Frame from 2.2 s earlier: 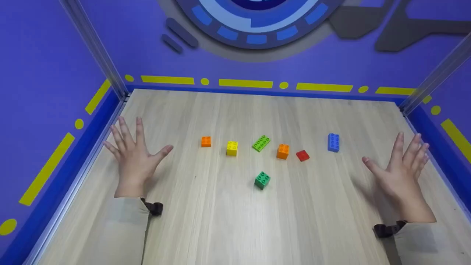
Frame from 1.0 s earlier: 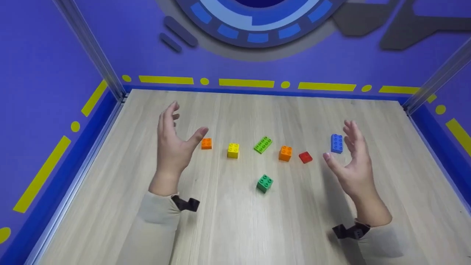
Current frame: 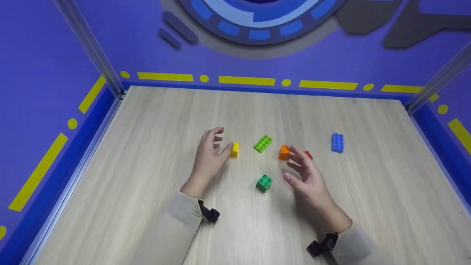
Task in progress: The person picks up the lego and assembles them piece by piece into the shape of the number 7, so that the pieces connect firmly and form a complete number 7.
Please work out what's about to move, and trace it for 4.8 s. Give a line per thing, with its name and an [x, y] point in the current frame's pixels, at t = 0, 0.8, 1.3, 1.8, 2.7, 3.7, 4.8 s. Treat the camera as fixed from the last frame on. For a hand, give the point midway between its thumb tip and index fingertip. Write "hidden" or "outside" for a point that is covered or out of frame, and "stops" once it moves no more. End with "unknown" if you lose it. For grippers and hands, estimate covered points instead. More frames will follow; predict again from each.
yellow square lego brick: [235, 149] [233, 149] [234, 150] [246, 151] [260, 166] [267, 178] [269, 179]
left hand: [231, 138] [235, 149] [236, 150] [246, 152] [262, 169] [268, 181] [271, 182]
right hand: [290, 163] [268, 181] [268, 185] stops

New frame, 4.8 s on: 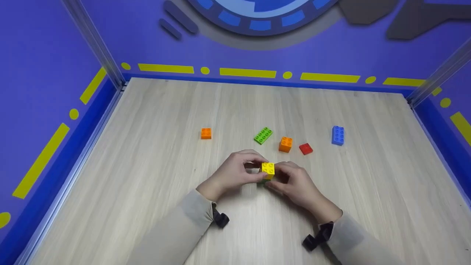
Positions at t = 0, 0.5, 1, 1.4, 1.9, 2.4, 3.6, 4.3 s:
tall orange square lego brick: [286, 144] [286, 144] [286, 144] [286, 144] [286, 144] [286, 144] [277, 146] [270, 159]
right hand: [269, 179] [268, 179] [269, 179] [269, 179] [278, 165] [290, 136] [280, 146] [273, 158]

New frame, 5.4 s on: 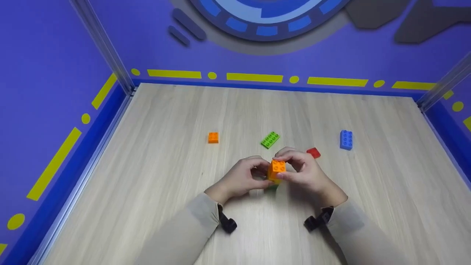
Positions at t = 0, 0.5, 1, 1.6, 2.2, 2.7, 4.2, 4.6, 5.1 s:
lime green 2x4 lego plate: [270, 140] [270, 140] [270, 140] [270, 140] [270, 140] [270, 140] [266, 150] [269, 147] [271, 159]
right hand: [279, 171] [278, 172] [277, 172] [277, 173] [279, 171] [289, 137] [276, 154] [278, 153] [282, 165]

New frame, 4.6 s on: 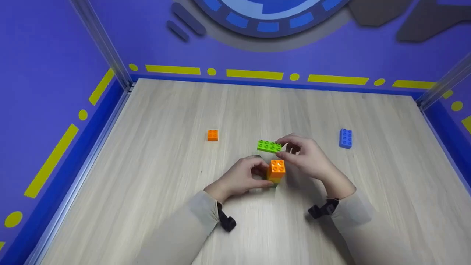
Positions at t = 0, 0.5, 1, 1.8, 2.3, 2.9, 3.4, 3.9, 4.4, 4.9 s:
lime green 2x4 lego plate: [269, 146] [271, 158] [273, 163] [272, 165] [272, 165] stops
left hand: [275, 181] [277, 178] [277, 178] [282, 170] [281, 171] stops
right hand: [278, 152] [282, 164] [283, 167] stops

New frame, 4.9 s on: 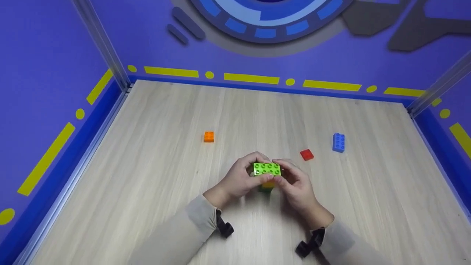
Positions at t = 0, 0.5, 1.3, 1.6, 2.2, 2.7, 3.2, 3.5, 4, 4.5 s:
red square lego plate: [306, 155] [306, 155] [306, 155] [306, 155] [307, 155] [301, 155] [288, 147] [274, 137] [258, 141] [246, 149]
left hand: [273, 175] [276, 177] [290, 149] [298, 149] [309, 155] [303, 158] [291, 152] [278, 142] [261, 146] [249, 155]

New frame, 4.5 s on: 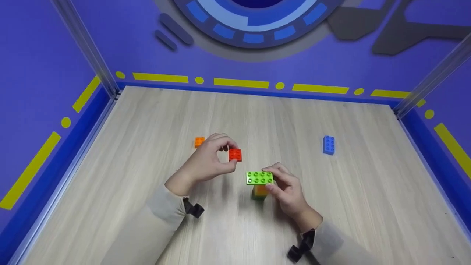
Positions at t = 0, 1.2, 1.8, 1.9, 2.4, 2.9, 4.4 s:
red square lego plate: [235, 155] [239, 174] stops
left hand: [239, 160] [246, 180] [250, 183] stops
right hand: [266, 180] [266, 181] [267, 181] [267, 180] [267, 180] [265, 179] [333, 146]

